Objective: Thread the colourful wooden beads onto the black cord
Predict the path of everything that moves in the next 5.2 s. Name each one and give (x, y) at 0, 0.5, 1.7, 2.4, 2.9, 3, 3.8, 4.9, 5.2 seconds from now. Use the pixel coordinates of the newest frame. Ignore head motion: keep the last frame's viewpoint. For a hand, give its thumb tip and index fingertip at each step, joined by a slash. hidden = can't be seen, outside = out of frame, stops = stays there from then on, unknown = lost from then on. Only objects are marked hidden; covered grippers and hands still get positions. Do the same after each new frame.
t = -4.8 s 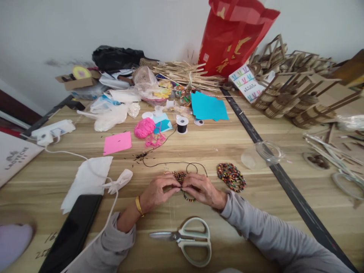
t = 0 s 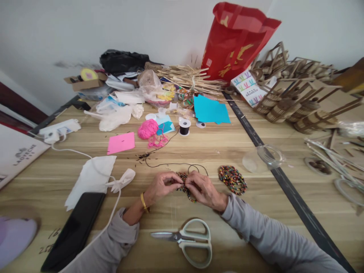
right hand: (187, 186)/(187, 188) (187, 185)/(187, 188) (185, 189)/(186, 189) (186, 194)/(186, 192) (185, 190)/(185, 190) (185, 190)/(184, 190) (187, 186)/(186, 188) stops

